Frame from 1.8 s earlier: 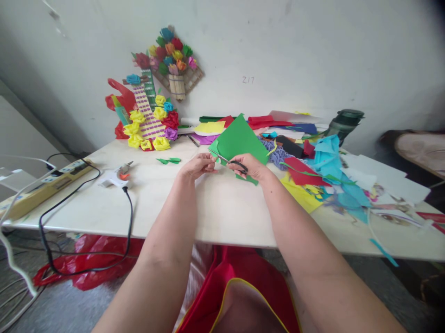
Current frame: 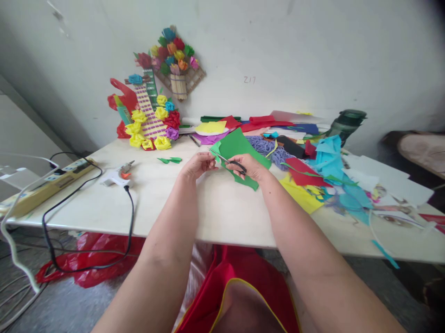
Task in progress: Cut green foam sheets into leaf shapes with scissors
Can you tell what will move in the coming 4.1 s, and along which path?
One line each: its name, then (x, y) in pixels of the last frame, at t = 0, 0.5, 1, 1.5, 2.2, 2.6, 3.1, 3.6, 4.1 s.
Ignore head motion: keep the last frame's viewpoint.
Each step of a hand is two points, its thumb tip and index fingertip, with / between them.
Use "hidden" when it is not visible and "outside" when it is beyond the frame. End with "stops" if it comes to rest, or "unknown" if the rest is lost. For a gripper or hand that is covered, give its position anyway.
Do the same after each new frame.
green foam sheet: (241, 150) (243, 153) (244, 153) (244, 153) (244, 154) (246, 157) (254, 165) stops
right hand: (225, 167)/(226, 166) (227, 165)/(230, 167) (228, 165)/(233, 168) (227, 166)/(234, 169) (227, 167)/(232, 169) (227, 166)/(234, 170) (226, 164)/(230, 166) (235, 164)/(239, 164) (232, 157)/(230, 160)

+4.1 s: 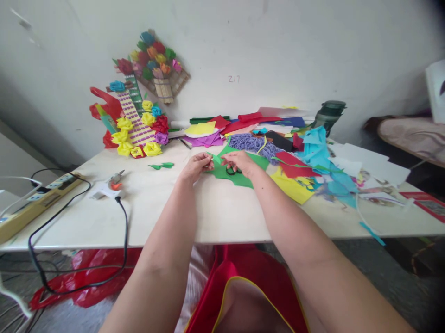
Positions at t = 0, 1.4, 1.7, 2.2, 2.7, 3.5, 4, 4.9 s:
left hand: (213, 157)/(210, 161) (217, 157)/(215, 159) (221, 159)/(218, 163) (217, 161)/(217, 163) (218, 157)/(214, 158) (219, 154)/(213, 159) (212, 150)/(206, 157) (215, 152)/(212, 158)
right hand: (223, 157)/(222, 160) (219, 161)/(221, 166) (222, 159)/(222, 163) (221, 160)/(222, 163) (218, 159)/(220, 165) (215, 159)/(219, 165) (213, 161)/(216, 167) (216, 157)/(219, 164)

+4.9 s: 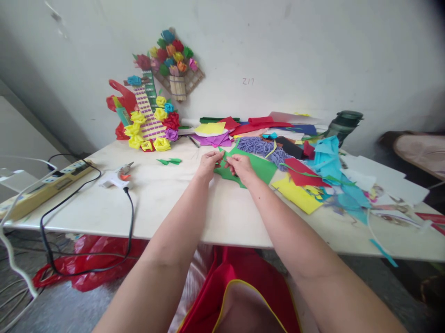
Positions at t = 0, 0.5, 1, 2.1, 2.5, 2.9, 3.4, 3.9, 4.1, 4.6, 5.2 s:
green foam sheet: (252, 166) (252, 166) (252, 166) (252, 166) (252, 166) (252, 166) (237, 166) stops
black-handled scissors: hidden hidden (237, 170) (237, 170) (237, 170) (237, 169) (237, 167) (241, 164) (243, 159) (241, 162) (235, 165)
left hand: (225, 152)/(220, 158) (226, 153)/(223, 156) (232, 160)/(228, 162) unknown
right hand: (225, 158)/(227, 165) (227, 158)/(226, 164) (231, 156)/(231, 157) (232, 159)/(230, 159) (239, 163)/(239, 160) (240, 170)/(240, 166) (242, 171)/(237, 165) (244, 167)/(240, 159) (244, 163)/(240, 153) (243, 166)/(239, 163) (240, 167)/(236, 166)

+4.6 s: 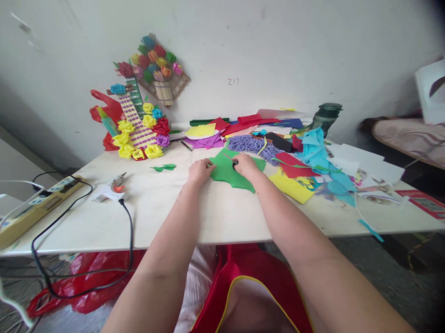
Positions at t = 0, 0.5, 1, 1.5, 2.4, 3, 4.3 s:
green foam sheet: (231, 169) (229, 167) (231, 164) (231, 165) (233, 168) (228, 161) (237, 161)
black-handled scissors: (234, 162) (229, 166) (220, 164) stops
green foam scrap strip: hidden hidden hidden (209, 158) (221, 145) (251, 128) (234, 145)
left hand: (215, 167)/(213, 167) (206, 158)/(205, 161) (207, 155)/(208, 159) unknown
right hand: (237, 165)/(233, 162) (235, 166)/(230, 165) (216, 172)/(218, 174) (216, 169)/(219, 173) (222, 154)/(227, 159) (242, 139)/(245, 142) (237, 145)/(240, 147)

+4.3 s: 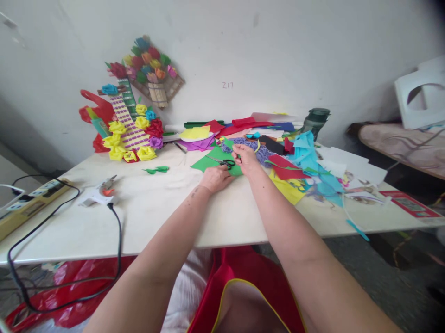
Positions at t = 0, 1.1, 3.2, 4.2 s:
green foam scrap strip: (227, 147) (194, 154) (253, 137) (289, 162)
left hand: (234, 176)/(229, 179) (207, 154)/(211, 165) (207, 154)/(210, 156) (196, 158)/(195, 156)
right hand: (230, 147)/(233, 150) (212, 164)/(216, 171) (252, 145)/(251, 149) (224, 169)/(223, 165)

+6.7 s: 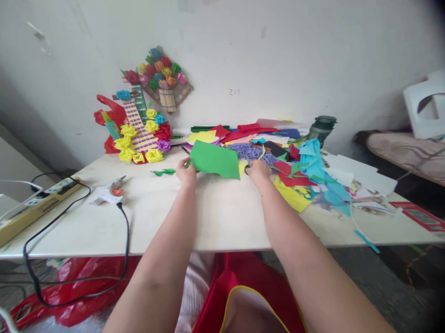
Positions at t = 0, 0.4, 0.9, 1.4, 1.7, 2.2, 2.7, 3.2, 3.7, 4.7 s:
left hand: (192, 163)/(191, 158) (191, 166)/(191, 161) (194, 168)/(195, 164) (201, 158)/(201, 161) (208, 162)/(204, 165) (198, 160)/(197, 164) (196, 161)/(195, 164) (197, 164)/(195, 167) (199, 170)/(193, 174) (197, 165)/(193, 173)
right hand: (250, 169)/(251, 168) (226, 167)/(230, 160) (223, 175)/(218, 172) (225, 169)/(225, 172) (227, 169)/(227, 171) (231, 171)/(231, 169) (231, 165)/(234, 166) (231, 169)/(236, 171) (233, 174)/(238, 175) (234, 174)/(238, 176)

